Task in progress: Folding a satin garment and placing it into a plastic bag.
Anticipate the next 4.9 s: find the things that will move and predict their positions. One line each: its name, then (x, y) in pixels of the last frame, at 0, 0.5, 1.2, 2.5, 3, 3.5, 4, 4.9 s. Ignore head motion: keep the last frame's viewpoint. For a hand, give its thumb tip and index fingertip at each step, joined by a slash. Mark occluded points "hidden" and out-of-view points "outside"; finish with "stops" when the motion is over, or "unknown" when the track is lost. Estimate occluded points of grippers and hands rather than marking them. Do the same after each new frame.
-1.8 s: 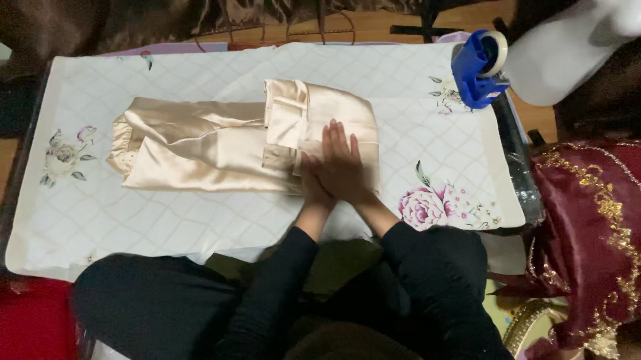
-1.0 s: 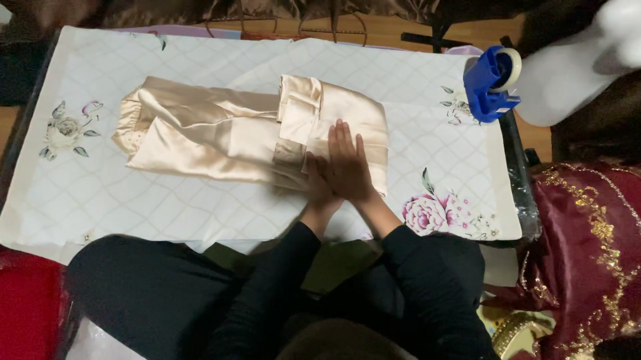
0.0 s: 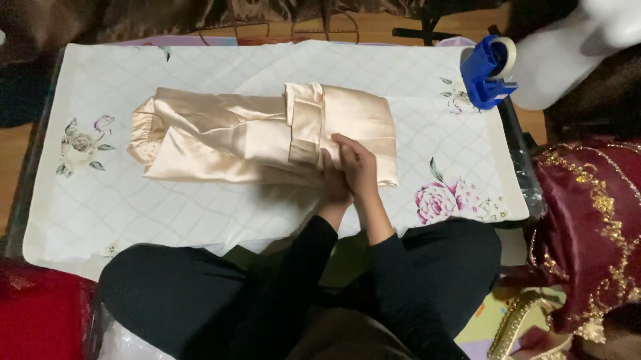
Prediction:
champagne satin garment: (270, 136) (282, 131) (284, 123) (263, 129) (248, 140) (246, 133) (225, 141) (228, 141)
left hand: (350, 160)/(332, 152) (328, 126)/(354, 129) (299, 111)/(330, 104) (246, 124)/(280, 122) (202, 163)/(230, 151) (185, 170)/(214, 156) (189, 155)/(200, 169) (238, 191)/(235, 195)
right hand: (343, 147)/(334, 137) (363, 185)/(355, 170) (340, 182)/(345, 164) (309, 180)/(312, 173) (306, 187)/(309, 183) (296, 189)/(310, 191) (248, 193)/(232, 146) (244, 188)/(211, 165)

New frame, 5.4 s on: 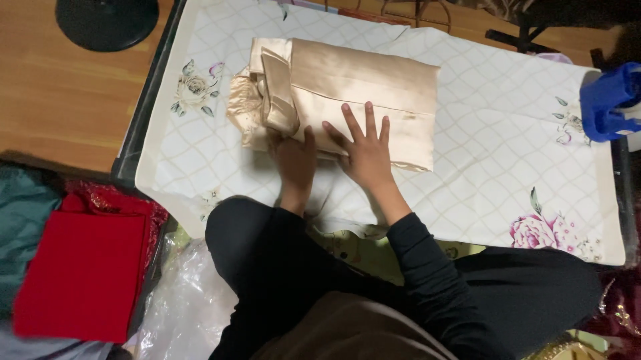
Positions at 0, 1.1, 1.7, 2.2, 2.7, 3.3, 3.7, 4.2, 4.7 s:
champagne satin garment: (335, 105) (348, 95) (350, 100) stops
left hand: (309, 130)/(291, 126) (352, 124)/(349, 93) (350, 132)/(345, 100) (352, 132)/(347, 99) (354, 130)/(345, 93) (334, 105)/(320, 70) (336, 109)/(323, 74) (336, 116)/(323, 77) (369, 146)/(386, 106)
right hand: (340, 156)/(323, 125) (408, 139)/(423, 116) (358, 114)/(370, 85) (419, 123)/(428, 102) (373, 106)/(385, 78) (397, 112)/(413, 89) (391, 101)/(406, 78) (396, 106)/(412, 83) (380, 104)/(370, 86)

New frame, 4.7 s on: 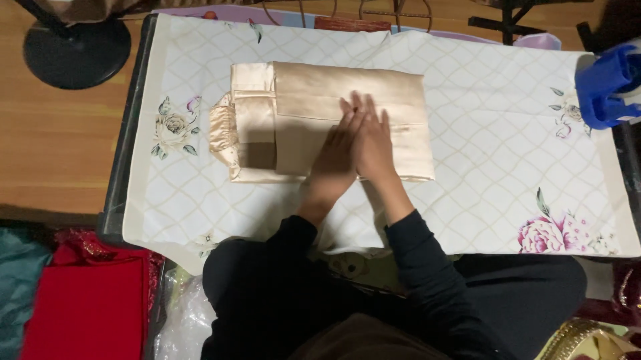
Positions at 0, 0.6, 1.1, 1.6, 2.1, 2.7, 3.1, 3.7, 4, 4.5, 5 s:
left hand: (355, 158)/(367, 115) (291, 117)/(278, 86) (331, 121)/(329, 94) (328, 119)/(323, 90) (329, 118)/(324, 89) (330, 122)/(324, 93) (329, 121)/(324, 91) (329, 119)/(323, 90) (329, 117)/(323, 87) (341, 132)/(346, 101) (345, 137)/(351, 106)
right hand: (359, 117)/(347, 96) (342, 129)/(340, 101) (344, 117)/(342, 93) (360, 97)/(368, 75) (396, 83)/(412, 64) (375, 93)/(382, 73) (412, 97)/(422, 81) (369, 117)/(373, 93) (387, 122)/(401, 97) (357, 128)/(363, 99) (376, 138)/(386, 111)

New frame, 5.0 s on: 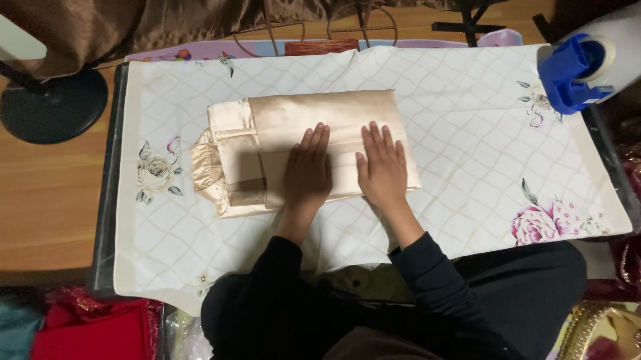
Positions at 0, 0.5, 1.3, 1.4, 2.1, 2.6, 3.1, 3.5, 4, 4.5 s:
left hand: (328, 158)/(328, 127) (291, 153)/(274, 124) (271, 148)/(259, 123) (252, 147)/(234, 122) (260, 164)/(246, 173) (256, 190)/(236, 155) (264, 192)/(226, 162) (277, 208)/(260, 210) (253, 196)/(257, 219) (295, 147)/(290, 130)
right hand: (357, 154)/(363, 127) (389, 145)/(401, 121) (307, 154)/(307, 126) (307, 154)/(305, 126) (279, 180)/(276, 141) (270, 191)/(269, 134) (273, 194)/(271, 136) (274, 189)/(273, 132) (273, 193)/(274, 135) (294, 195)/(288, 147)

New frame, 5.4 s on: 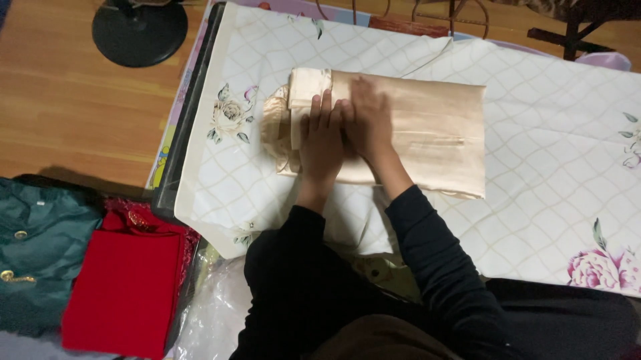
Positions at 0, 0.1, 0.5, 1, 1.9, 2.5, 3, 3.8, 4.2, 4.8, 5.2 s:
left hand: (344, 129)/(340, 99) (340, 130)/(339, 102) (341, 131)/(338, 105) (347, 111)/(328, 81) (329, 115)/(328, 87) (335, 113)/(289, 92) (318, 110)/(286, 109) (363, 110)/(365, 90) (362, 120)/(360, 103) (374, 112)/(361, 97) (392, 92)/(381, 92)
right hand: (344, 101)/(351, 75) (339, 102)/(339, 80) (367, 92)/(376, 78) (364, 102)/(369, 81) (360, 77)/(366, 57) (349, 87)/(347, 69) (309, 108)/(311, 81) (378, 100)/(380, 75) (351, 102)/(357, 104) (414, 91)/(412, 83) (409, 95)/(409, 86)

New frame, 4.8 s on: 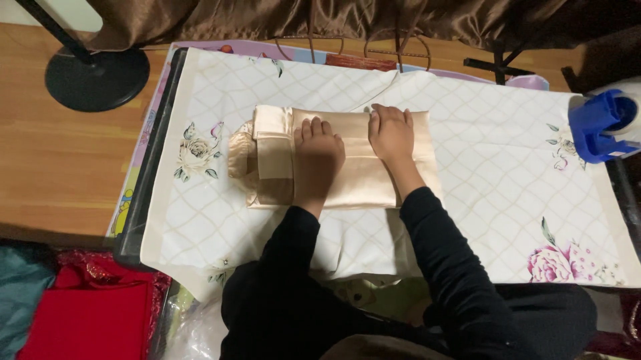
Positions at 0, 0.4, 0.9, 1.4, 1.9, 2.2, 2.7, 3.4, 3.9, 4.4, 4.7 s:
champagne satin garment: (337, 158) (335, 161) (337, 159) (336, 163) (336, 160) (336, 160) (344, 160) (352, 161) stops
left hand: (339, 136)/(325, 123) (354, 117)/(345, 117) (352, 109)/(347, 114) (351, 114)/(346, 116) (352, 110)/(349, 112) (352, 110)/(350, 112) (353, 113)/(351, 113) (409, 144)/(408, 121) (418, 151)/(411, 132) (419, 149)/(412, 127) (409, 144)/(410, 125)
right hand: (374, 115)/(372, 107) (370, 119)/(370, 110) (363, 105)/(368, 116) (391, 104)/(395, 117) (384, 104)/(385, 119) (412, 108)/(411, 122) (381, 134)/(390, 114) (418, 134)/(429, 121) (395, 137)/(396, 117) (408, 133)/(420, 118) (432, 144)/(442, 140)

